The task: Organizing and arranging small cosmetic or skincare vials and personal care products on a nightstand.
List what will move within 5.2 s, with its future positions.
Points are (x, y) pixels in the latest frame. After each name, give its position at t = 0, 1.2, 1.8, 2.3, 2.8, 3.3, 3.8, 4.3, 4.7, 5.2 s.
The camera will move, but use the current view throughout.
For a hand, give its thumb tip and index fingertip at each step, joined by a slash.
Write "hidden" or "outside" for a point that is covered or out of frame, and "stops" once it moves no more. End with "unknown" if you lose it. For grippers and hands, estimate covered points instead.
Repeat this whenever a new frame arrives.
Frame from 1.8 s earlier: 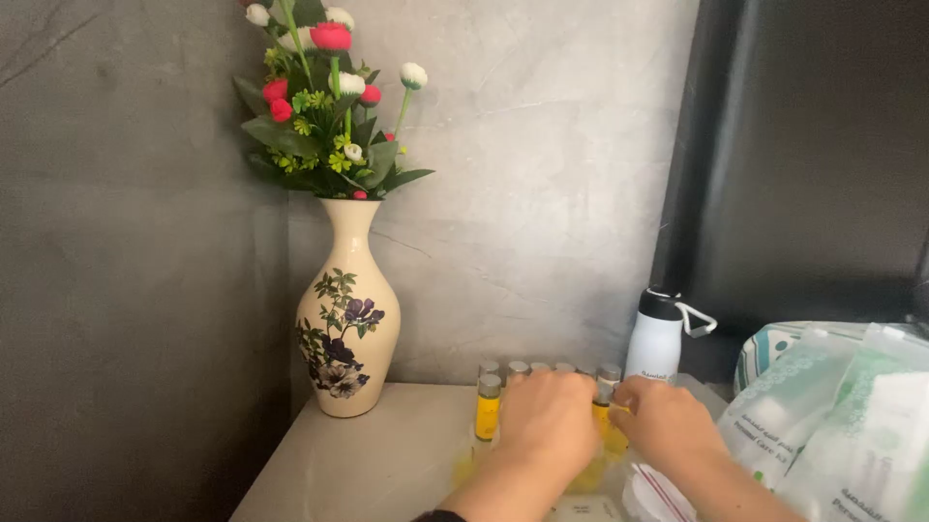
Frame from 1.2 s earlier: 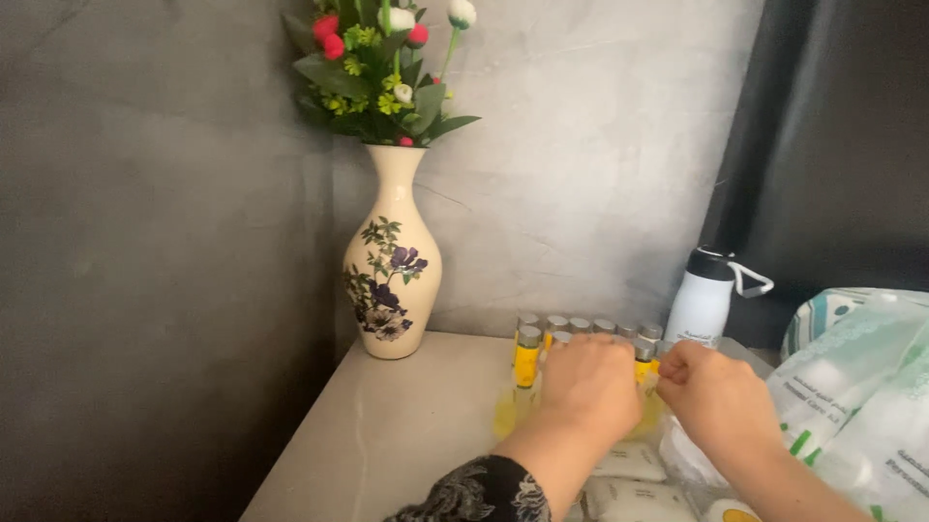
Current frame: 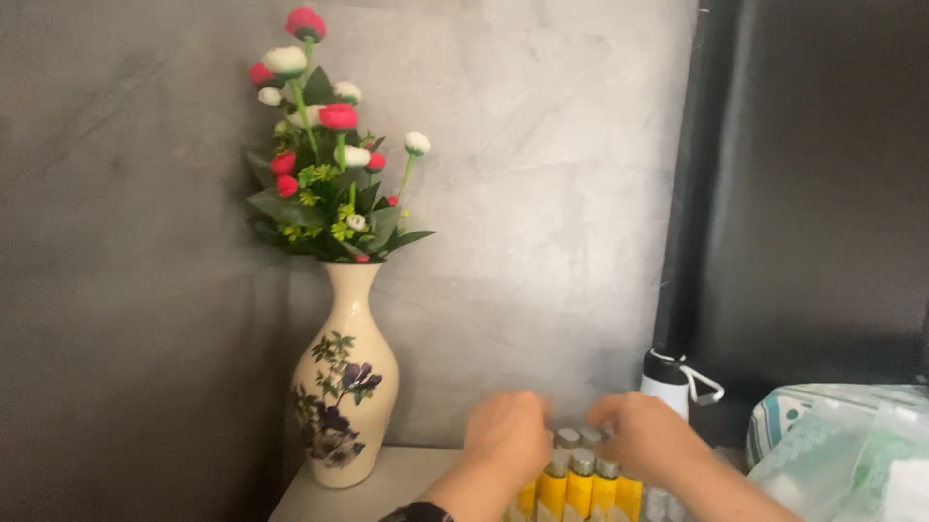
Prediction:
yellow vial with silver cap: hidden hidden (509, 427) (555, 482) outside outside outside outside outside outside
yellow vial with silver cap: hidden (523, 462) (531, 428) (623, 436) outside outside outside outside outside outside
left hand: (538, 436)/(536, 434) (520, 443)/(514, 434) (500, 395)/(501, 385) (558, 395)/(569, 382) outside/(663, 521) outside outside outside outside outside
right hand: (605, 451)/(596, 421) (537, 450)/(529, 430) (534, 415)/(534, 389) (616, 402)/(627, 367) outside/(702, 491) outside outside outside outside outside

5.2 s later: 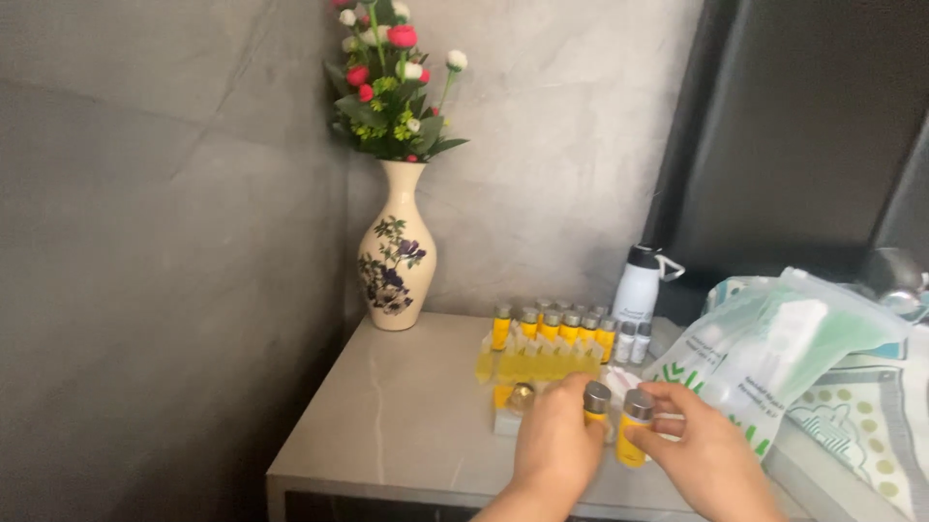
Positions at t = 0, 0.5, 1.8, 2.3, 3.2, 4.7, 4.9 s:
yellow vial with silver cap: (595, 409) (680, 425) hidden (675, 414) (675, 414) hidden hidden
yellow vial with silver cap: (634, 431) (720, 433) (703, 426) (673, 417) stops
left hand: (597, 425)/(590, 381) (681, 446)/(669, 411) (666, 435)/(667, 394) (651, 419)/(654, 354) (586, 303)/(600, 263) (519, 312)/(518, 312) (523, 313)/(523, 313)
right hand: (627, 428)/(645, 395) (696, 442)/(715, 410) (689, 437)/(696, 398) (706, 420)/(710, 361) (653, 320)/(647, 286) (540, 314)/(538, 299) (534, 320)/(535, 310)

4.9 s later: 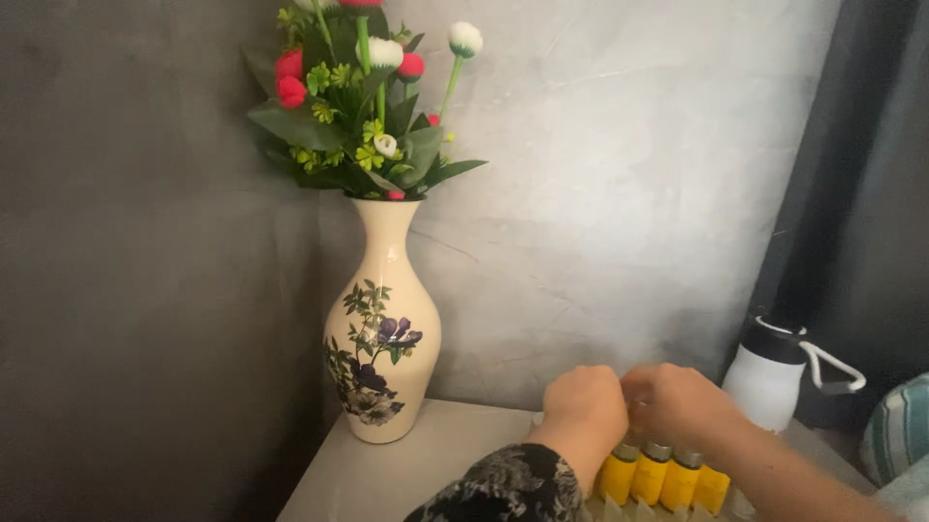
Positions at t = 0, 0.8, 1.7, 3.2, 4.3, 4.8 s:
yellow vial with silver cap: hidden (638, 410) outside outside outside outside
left hand: (607, 405)/(606, 402) (608, 378)/(609, 378) outside/(811, 519) outside outside outside
right hand: (627, 423)/(624, 399) (639, 390)/(632, 374) outside/(836, 446) outside outside outside

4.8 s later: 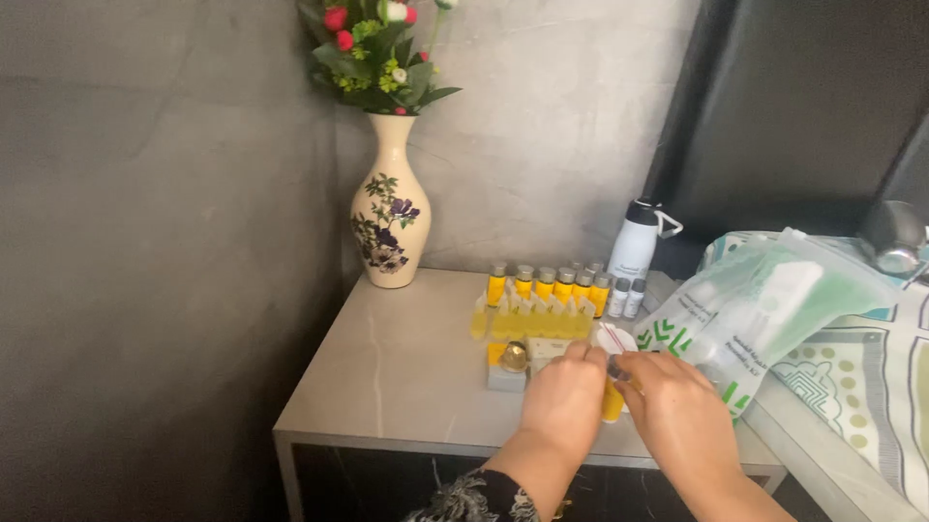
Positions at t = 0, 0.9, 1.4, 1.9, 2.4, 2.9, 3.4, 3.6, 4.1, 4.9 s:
yellow vial with silver cap: (578, 268) (578, 268) (578, 268) (578, 268) (578, 268) hidden hidden hidden hidden (574, 298)
yellow vial with silver cap: (597, 268) (597, 268) (597, 268) (597, 268) (597, 268) (597, 268) (577, 272) (577, 267) (580, 251) (604, 273)
left hand: (588, 380)/(594, 366) (598, 407)/(600, 352) (599, 308)/(604, 253) (565, 236)/(574, 225) (546, 256)/(548, 255) (550, 263)/(550, 263) (563, 269)/(561, 266) (560, 268)/(558, 269) (562, 240)/(562, 239) (576, 274)/(575, 255)
right hand: (622, 387)/(626, 366) (632, 410)/(625, 355) (649, 328)/(634, 282) (621, 255)/(618, 235) (588, 260)/(585, 247) (581, 270)/(577, 265) (581, 279)/(573, 269) (580, 278)/(574, 270) (592, 252)/(589, 239) (605, 267)/(606, 247)

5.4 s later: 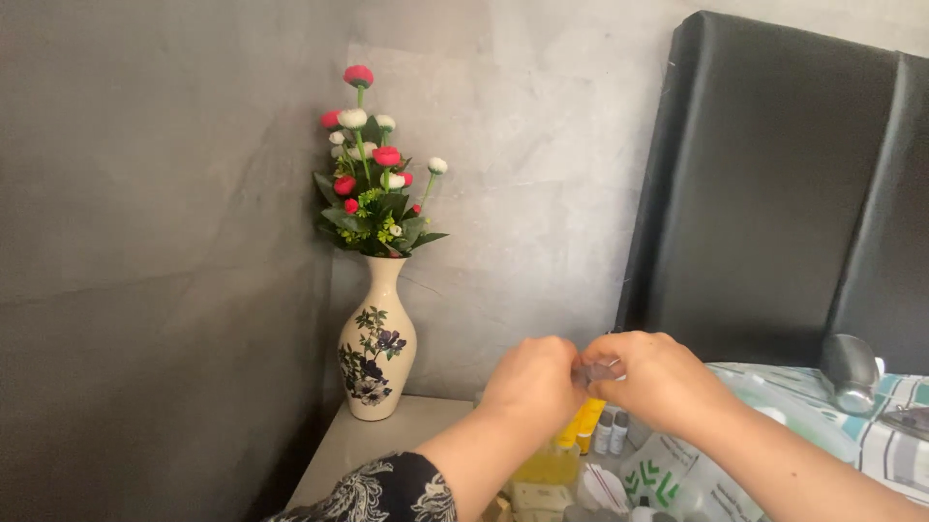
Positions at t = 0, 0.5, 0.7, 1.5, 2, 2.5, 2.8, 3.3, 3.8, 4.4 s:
yellow vial with silver cap: (569, 425) (534, 480) (525, 500) hidden hidden hidden hidden hidden (544, 516) (539, 521)
yellow vial with silver cap: (589, 409) (559, 476) (550, 497) (550, 516) (542, 516) (548, 509) (544, 512) (542, 510) (572, 519) outside
left hand: (579, 386)/(573, 378) (543, 439)/(540, 428) (535, 459)/(531, 450) (517, 481)/(526, 472) (520, 500)/(516, 474) (512, 502)/(512, 470) (510, 492)/(511, 466) (508, 499)/(511, 478) (516, 479)/(519, 455) (514, 487)/(520, 486)
right hand: (591, 387)/(585, 359) (558, 454)/(553, 424) (548, 476)/(541, 444) (551, 493)/(557, 469) (555, 504)/(545, 469) (559, 520)/(549, 457) outside/(548, 453) (562, 511)/(551, 481) (598, 495)/(571, 455) (547, 508)/(542, 476)

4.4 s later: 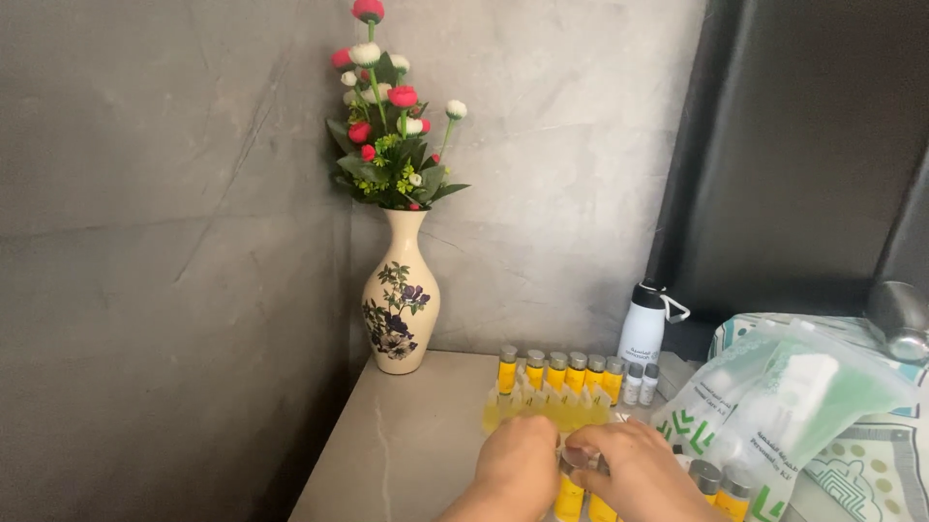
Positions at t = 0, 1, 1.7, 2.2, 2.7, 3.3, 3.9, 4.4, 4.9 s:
yellow vial with silver cap: (595, 371) (595, 371) (595, 371) (595, 371) (595, 371) hidden hidden hidden (584, 355)
yellow vial with silver cap: (613, 378) (613, 378) (613, 378) (613, 378) (613, 378) (589, 373) (584, 376) (588, 362) (593, 328)
left hand: (542, 459)/(548, 457) (542, 370)/(554, 350) (525, 362)/(540, 346) (541, 353)/(552, 343) (560, 352)/(567, 349) (579, 356)/(581, 361) (576, 355)/(579, 362) (579, 342)/(585, 339) (587, 329)/(585, 316)
right hand: (578, 480)/(571, 448) (643, 372)/(631, 338) (632, 380)/(621, 358) (588, 361)/(585, 340) (609, 356)/(598, 339) (593, 368)/(595, 360) (593, 369)/(592, 366) (597, 363)/(601, 349) (602, 329)/(606, 310)

